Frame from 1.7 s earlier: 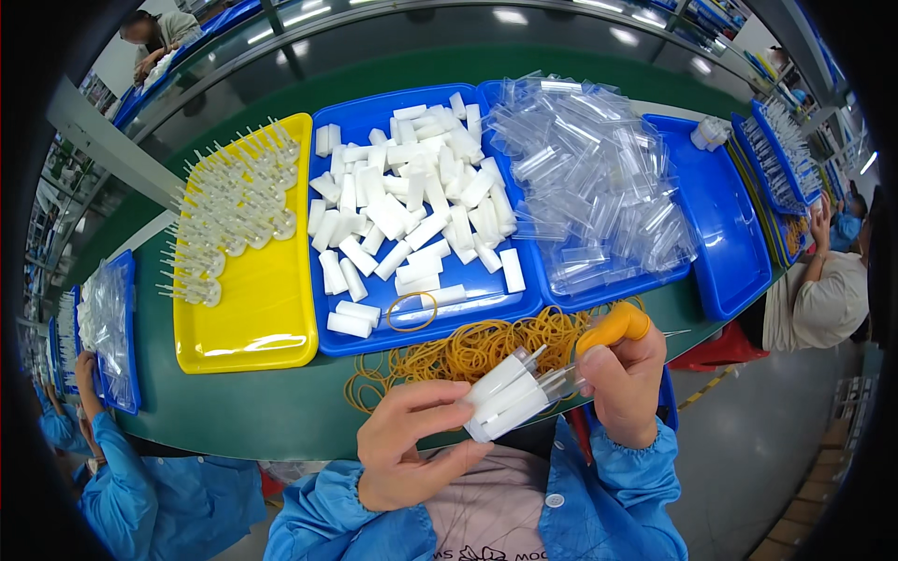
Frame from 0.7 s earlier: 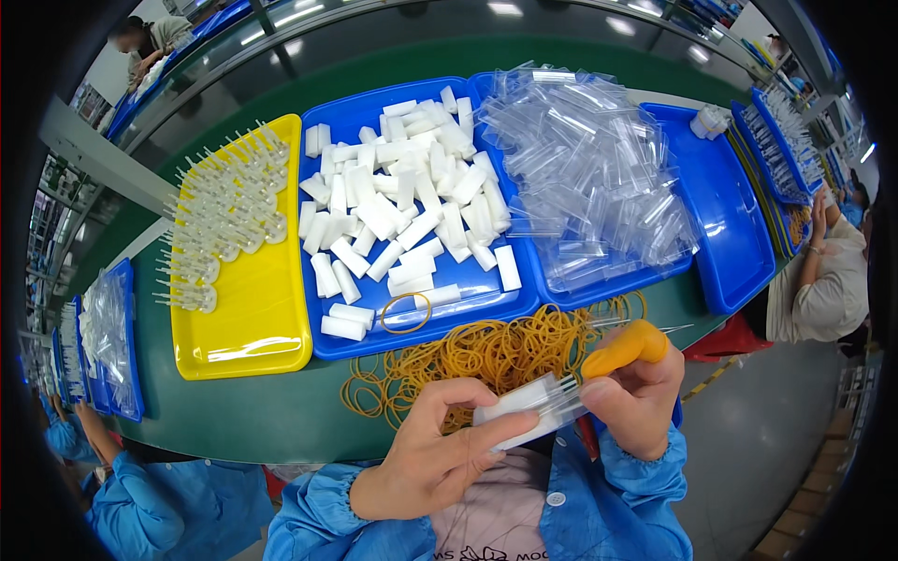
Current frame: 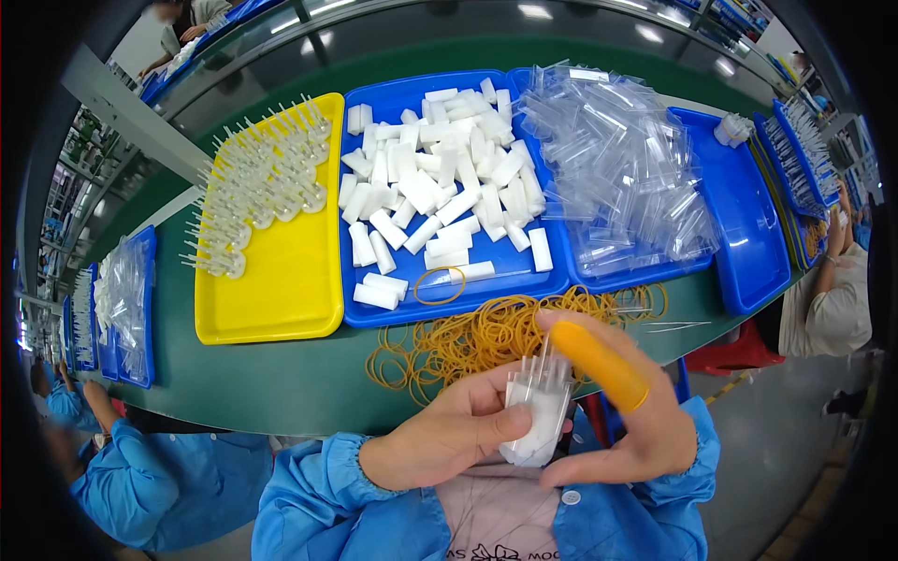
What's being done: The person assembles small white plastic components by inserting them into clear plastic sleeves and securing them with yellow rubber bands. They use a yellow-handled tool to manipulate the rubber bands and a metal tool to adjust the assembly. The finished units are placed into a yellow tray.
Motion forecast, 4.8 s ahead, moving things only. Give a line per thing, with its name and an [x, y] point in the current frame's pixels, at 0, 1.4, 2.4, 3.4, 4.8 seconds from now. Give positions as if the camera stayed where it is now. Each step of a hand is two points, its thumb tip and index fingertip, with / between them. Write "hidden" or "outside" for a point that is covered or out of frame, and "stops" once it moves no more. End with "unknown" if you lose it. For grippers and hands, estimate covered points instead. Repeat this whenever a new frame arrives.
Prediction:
white cylindrical assembly with pins: [535, 418] [422, 383] [438, 372] [462, 391] [367, 323]
yellow rubber band: [439, 285] [422, 362] [437, 397] [449, 367] [366, 315]
metal tweezers: [676, 325] [676, 325] [676, 325] [676, 325] [709, 367]
left hand: [530, 410]/[560, 373] [472, 410]/[445, 343] [485, 402]/[462, 347] [475, 396]/[460, 331] [317, 314]/[396, 282]
right hand: [548, 451]/[550, 339] [436, 356]/[441, 339] [491, 409]/[480, 373] [522, 406]/[500, 326] [690, 357]/[697, 350]

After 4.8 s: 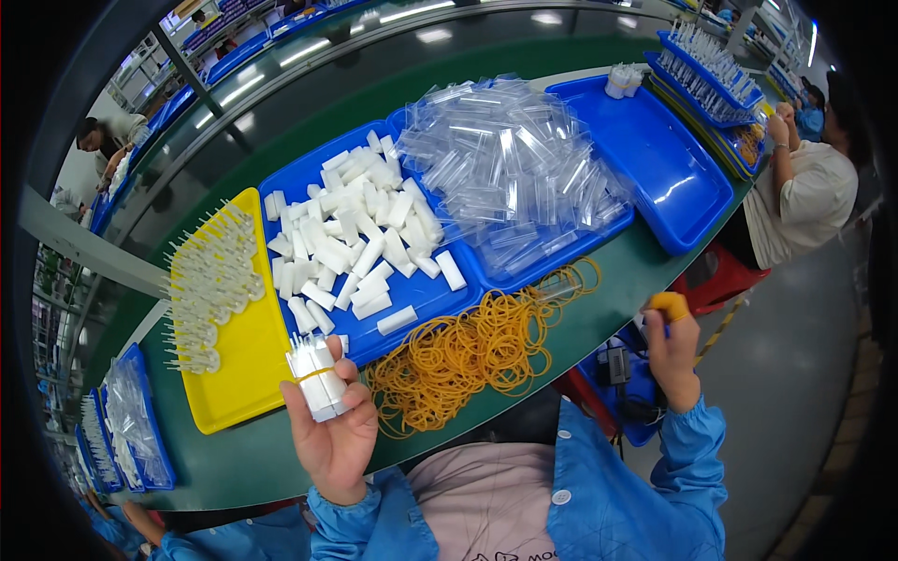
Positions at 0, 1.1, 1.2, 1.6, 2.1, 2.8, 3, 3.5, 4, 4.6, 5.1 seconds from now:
white cylindrical assembly with pins: [317, 379] [437, 415] [439, 415] [447, 414] [436, 416] [436, 426] [441, 424] [458, 421] [454, 426] [459, 419] [466, 402]
yellow rubber band: [316, 373] [433, 424] [435, 423] [444, 423] [430, 426] [424, 433] [433, 432] [445, 424] [453, 434] [462, 424] [467, 403]
metal tweezers: [662, 317] [583, 334] [558, 346] [538, 347] [555, 333] [551, 382] [554, 348] [533, 343] [587, 331] [623, 289] [606, 258]
left hand: [275, 382]/[332, 339] [469, 431]/[433, 366] [471, 429]/[436, 366] [473, 427]/[439, 367] [471, 435]/[437, 369] [451, 457]/[464, 393] [438, 443]/[464, 385] [454, 434]/[466, 380] [421, 399]/[481, 388] [431, 408]/[483, 378] [432, 386]/[481, 365]
right hand: [644, 314]/[649, 304] [568, 337]/[550, 336] [537, 357]/[519, 351] [507, 367]/[490, 363] [541, 340]/[522, 338] [500, 397]/[494, 391] [529, 363]/[511, 356] [509, 365]/[494, 364] [563, 347]/[545, 335] [595, 289]/[588, 279] [633, 268]/[632, 240]

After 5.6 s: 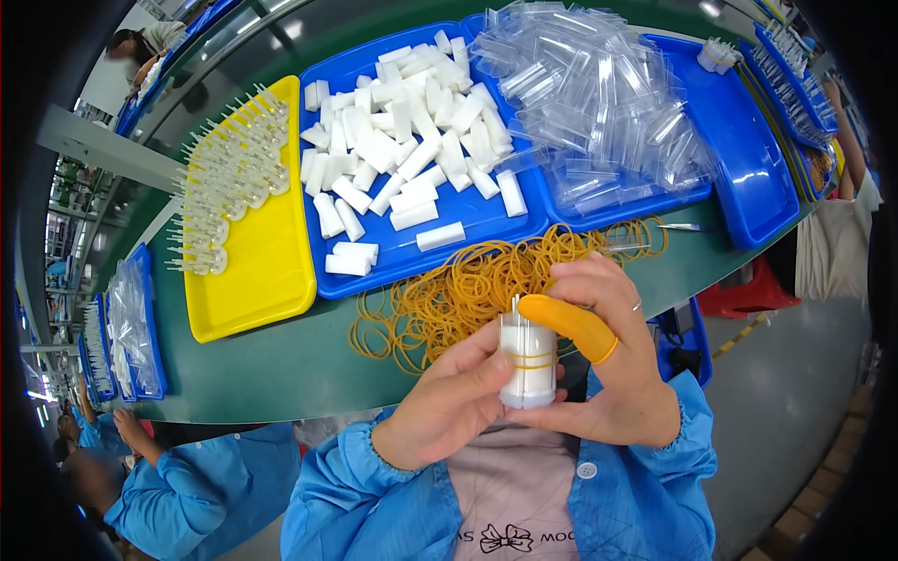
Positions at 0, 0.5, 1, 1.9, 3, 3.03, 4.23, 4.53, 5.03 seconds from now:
white cylindrical assembly with pins: [528, 360] [534, 365] [537, 368] [543, 368] [540, 366] [538, 365] [708, 66] [701, 57] [702, 46]
yellow rubber band: [529, 360] [535, 363] [531, 364] [537, 365] [536, 380] [531, 382] hidden hidden hidden
left hand: [504, 349]/[543, 316] [505, 355]/[538, 312] [526, 377]/[546, 313] [528, 378]/[550, 313] [498, 346]/[551, 318] [497, 351]/[552, 322] [177, 330]/[164, 291] [260, 277]/[253, 254] [283, 219]/[276, 186]
right hand: [525, 403]/[532, 305] [529, 411]/[543, 314] [526, 416]/[535, 324] [529, 410]/[543, 320] [529, 427]/[556, 313] [537, 434]/[567, 306] [703, 62]/[713, 53] [705, 60]/[714, 45] [460, 111]/[449, 69]

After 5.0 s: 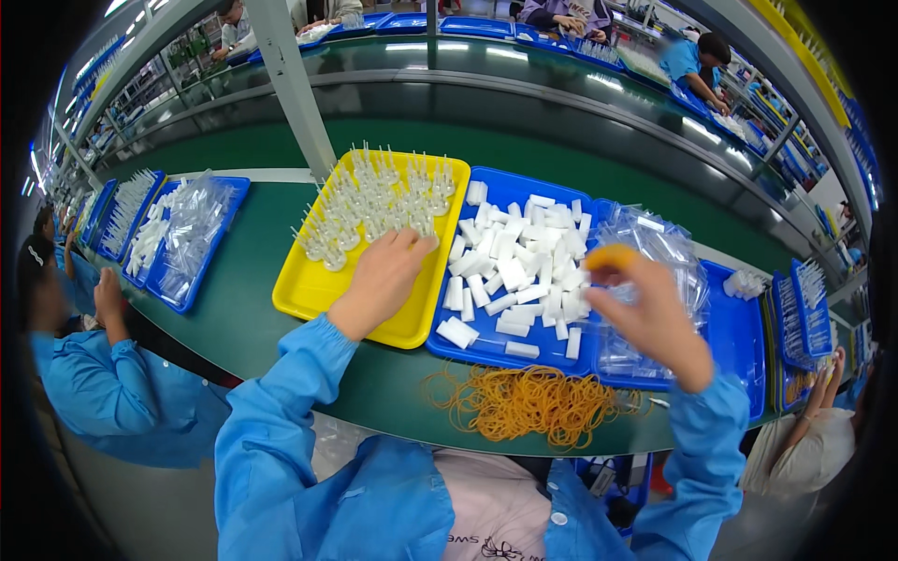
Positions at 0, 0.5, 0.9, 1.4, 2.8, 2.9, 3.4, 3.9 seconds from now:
round plastic base with pins: [420, 236] [419, 260] [386, 302] [445, 384] [487, 405] [487, 403] [468, 391] [496, 395]
white wedge-shaped piece: hidden hidden [519, 374] hidden [505, 390] [505, 389] [486, 378] [517, 381]
white wedge-shaped piece: hidden hidden hidden hidden hidden hidden [535, 291] [551, 325]
left hand: [413, 269]/[426, 245] [411, 270]/[412, 262] [386, 315]/[383, 299] [438, 399]/[437, 376] [480, 419]/[478, 397] [477, 416]/[475, 394] [461, 405]/[458, 379] [482, 401]/[491, 379]
right hand: [591, 292]/[598, 265] [510, 289]/[517, 275] [520, 373]/[513, 361] [515, 533]/[496, 516] [562, 339]/[570, 312] [556, 312]/[565, 293] [545, 295]/[542, 295] [561, 301]/[545, 305]

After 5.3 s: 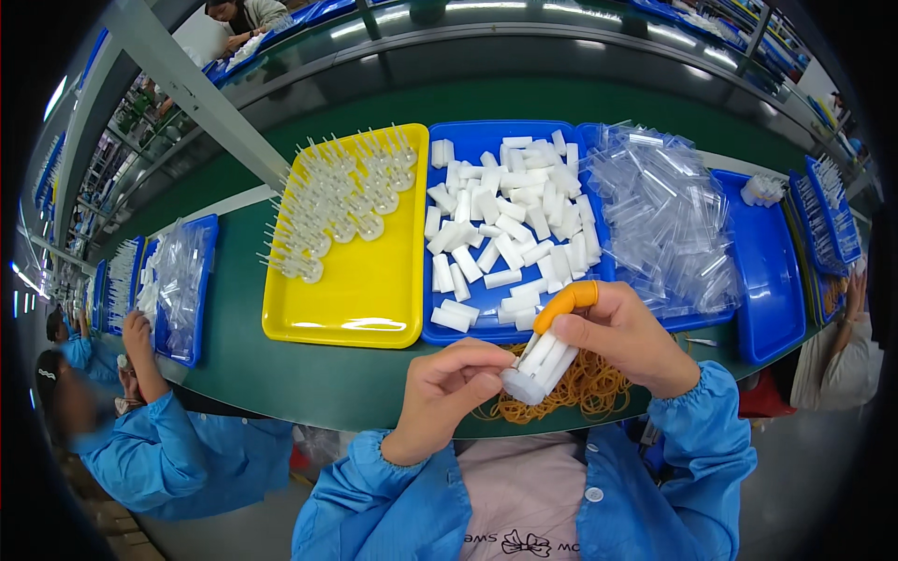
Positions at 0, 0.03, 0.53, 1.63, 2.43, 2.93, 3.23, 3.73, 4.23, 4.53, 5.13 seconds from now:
round plastic base with pins: [525, 383] [525, 382] [548, 394] [492, 355] [504, 377] [523, 390] [524, 391] [521, 386] [502, 369] [511, 383] [522, 404]
white wedge-shaped piece: [557, 367] [557, 367] [576, 374] hidden hidden hidden hidden hidden hidden hidden hidden
white wedge-shaped piece: [544, 353] [544, 353] [556, 364] [507, 336] [524, 361] [545, 374] [546, 376] hidden hidden hidden hidden
white wedge-shaped piece: hidden hidden hidden hidden [551, 269] [562, 323] [561, 332] [536, 372] [518, 346] [529, 364] [542, 389]
white wedge-shaped piece: hidden hidden hidden hidden hidden hidden hidden hidden hidden [565, 286] [550, 339]
left hand: [500, 379]/[507, 360] [500, 378]/[507, 359] [530, 399]/[528, 372] [484, 364]/[487, 343] [500, 391]/[507, 379] [514, 403]/[523, 393] [503, 407]/[529, 393] [509, 387]/[509, 364] [494, 377]/[493, 355] [497, 392]/[499, 376] [509, 419]/[525, 407]
right hand: [558, 325]/[539, 328] [558, 324]/[538, 328] [559, 327]/[540, 330] [501, 262]/[518, 247] [562, 277]/[538, 263] [572, 298]/[559, 296] [566, 306]/[557, 306] [536, 354]/[532, 345] [566, 312]/[572, 303] [564, 298]/[569, 284] [557, 315]/[547, 307]

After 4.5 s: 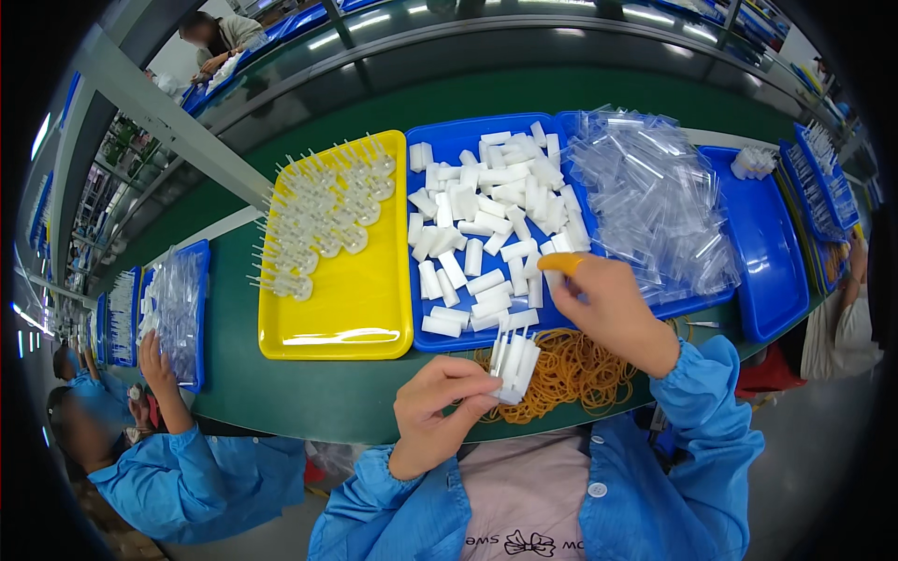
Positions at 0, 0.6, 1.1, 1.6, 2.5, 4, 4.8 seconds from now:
round plastic base with pins: [505, 387] [517, 407] [519, 416] [519, 390] [512, 382] [521, 393] [489, 364]
white wedge-shaped piece: [522, 366] [537, 391] hidden hidden hidden hidden hidden
white wedge-shaped piece: [554, 282] [540, 340] [529, 391] [527, 362] [532, 359] hidden hidden
white wedge-shaped piece: hidden hidden hidden hidden [540, 282] [542, 371] [518, 364]
left hand: [492, 397]/[492, 381] [506, 423]/[520, 411] [517, 433]/[514, 413] [503, 397]/[499, 379] [498, 387]/[509, 374] [504, 404]/[528, 394] [509, 390]/[469, 339]
right hand: [554, 294]/[558, 279] [545, 316]/[535, 307] [536, 380]/[535, 362] [541, 329]/[531, 314] [546, 254]/[533, 253] [543, 349]/[544, 337] [542, 346]/[537, 325]

